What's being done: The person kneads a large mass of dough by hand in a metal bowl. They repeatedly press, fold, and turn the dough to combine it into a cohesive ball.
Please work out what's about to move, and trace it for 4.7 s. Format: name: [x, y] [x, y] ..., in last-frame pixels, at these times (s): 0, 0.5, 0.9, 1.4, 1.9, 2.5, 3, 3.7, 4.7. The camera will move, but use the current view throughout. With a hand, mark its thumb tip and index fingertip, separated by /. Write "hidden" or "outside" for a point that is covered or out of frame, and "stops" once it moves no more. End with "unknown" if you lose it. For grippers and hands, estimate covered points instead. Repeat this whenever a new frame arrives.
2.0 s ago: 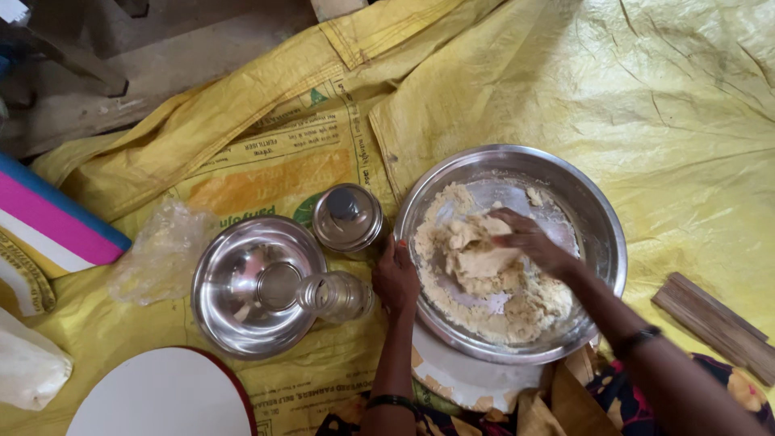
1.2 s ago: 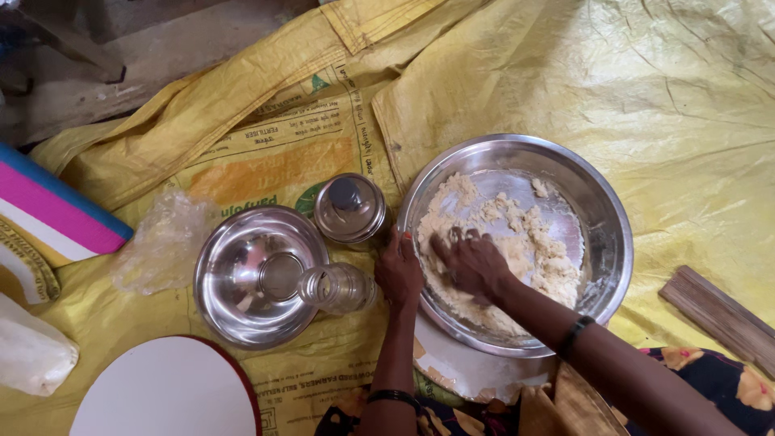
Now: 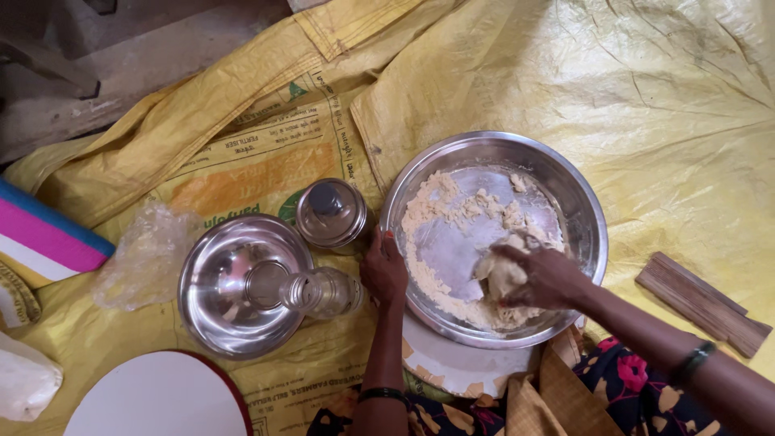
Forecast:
pale wheat dough: [509, 276] [480, 272] [515, 245] [492, 276] [471, 251] [447, 268] [462, 209] [430, 228] [453, 272]
right hand: [496, 301]/[487, 247] [459, 277]/[460, 247] [495, 239]/[497, 214] [494, 322]/[510, 243] [463, 250]/[513, 229] [429, 285]/[441, 227] [480, 211]/[472, 180] [411, 273]/[406, 246] [425, 298]/[426, 257]

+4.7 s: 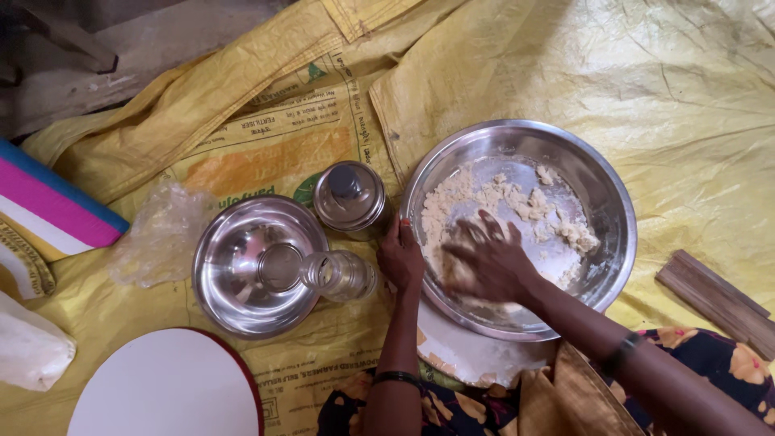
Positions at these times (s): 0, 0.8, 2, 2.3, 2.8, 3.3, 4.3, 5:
pale wheat dough: [472, 262] [474, 250] [482, 271] [465, 257] [481, 236] [495, 272] [505, 250] [497, 270]
right hand: [445, 286]/[445, 246] [442, 253]/[439, 233] [475, 298]/[444, 284] [456, 253]/[425, 252] [475, 232]/[469, 203] [496, 312]/[466, 273] [528, 223]/[515, 216] [478, 257]/[474, 244]

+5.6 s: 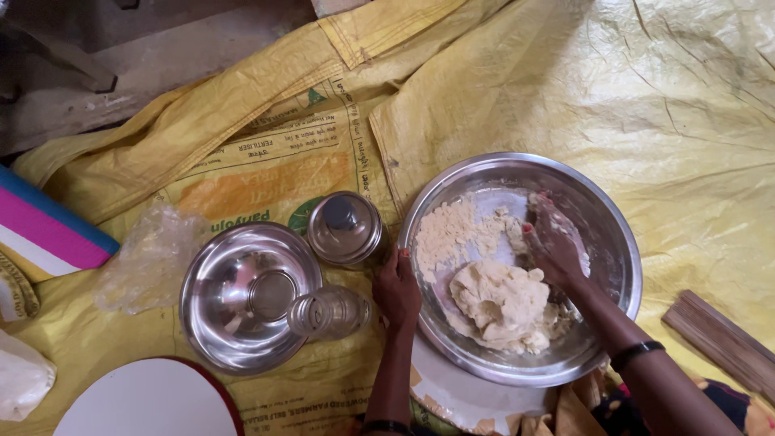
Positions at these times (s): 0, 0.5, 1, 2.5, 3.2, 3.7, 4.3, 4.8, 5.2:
pale wheat dough: [500, 302] [500, 302] [500, 302] [489, 292] [472, 271] [474, 280] [477, 297] [480, 272] [530, 291]
right hand: [527, 228]/[543, 197] [465, 234]/[454, 222] [425, 277]/[416, 247] [483, 279]/[490, 258] [440, 252]/[453, 229] [461, 260]/[465, 236] [448, 313]/[430, 271] [453, 248]/[458, 225] [546, 274]/[570, 273]

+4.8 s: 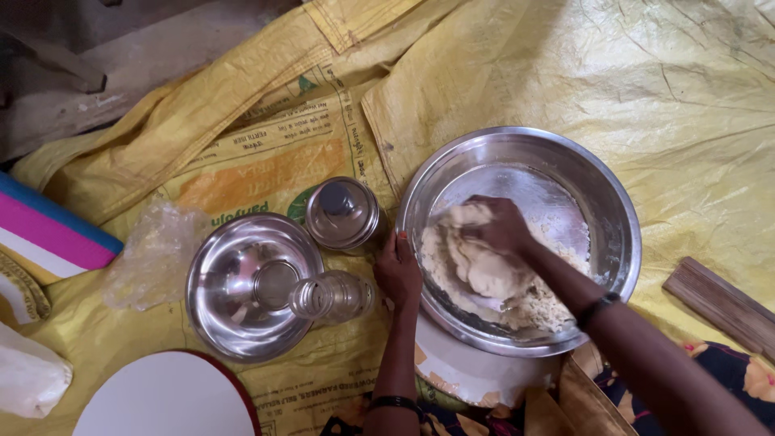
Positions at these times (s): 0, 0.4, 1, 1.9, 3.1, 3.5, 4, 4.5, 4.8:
pale wheat dough: [482, 256] [534, 272] [501, 273] [526, 239] [484, 255] [515, 239] [523, 284] [485, 278] [470, 245]
right hand: [454, 233]/[458, 210] [549, 254]/[574, 252] [475, 294]/[458, 250] [532, 211]/[517, 207] [459, 256]/[457, 226] [514, 218]/[502, 208] [529, 327]/[495, 257] [452, 289]/[436, 258] [462, 226]/[460, 202]

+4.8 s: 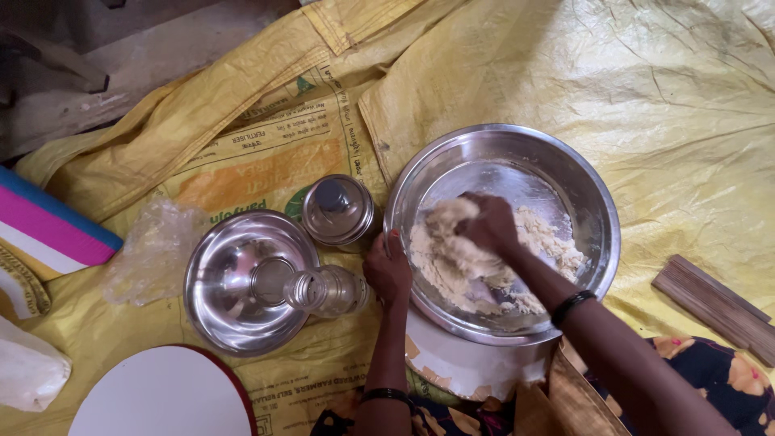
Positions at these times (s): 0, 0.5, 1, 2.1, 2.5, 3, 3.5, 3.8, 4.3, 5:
pale wheat dough: [463, 245] [530, 270] [473, 281] [500, 288] [467, 279] [483, 234] [502, 255] [469, 251] [481, 229] [477, 273]
right hand: [455, 227]/[454, 203] [541, 285]/[539, 203] [475, 287]/[433, 281] [507, 329]/[470, 265] [463, 291]/[439, 262] [497, 219]/[498, 198] [487, 279]/[487, 217] [453, 274]/[438, 231] [463, 215]/[482, 175] [472, 311]/[441, 273]

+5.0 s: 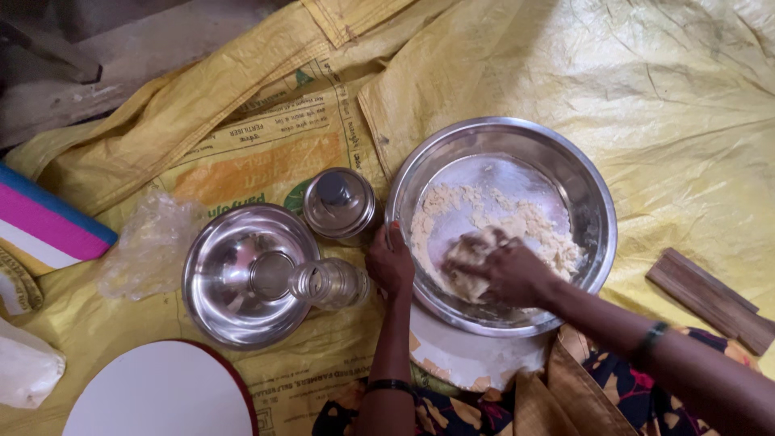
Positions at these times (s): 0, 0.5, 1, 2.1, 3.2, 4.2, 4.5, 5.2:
pale wheat dough: [477, 264] [456, 253] [489, 265] [473, 267] [475, 268] [484, 258] [474, 258] [479, 280]
right hand: [472, 302]/[442, 265] [437, 234]/[428, 204] [515, 249]/[506, 224] [462, 277]/[453, 230] [466, 209]/[485, 262] [524, 237]/[516, 240] [446, 195]/[451, 202] [459, 295]/[452, 261]

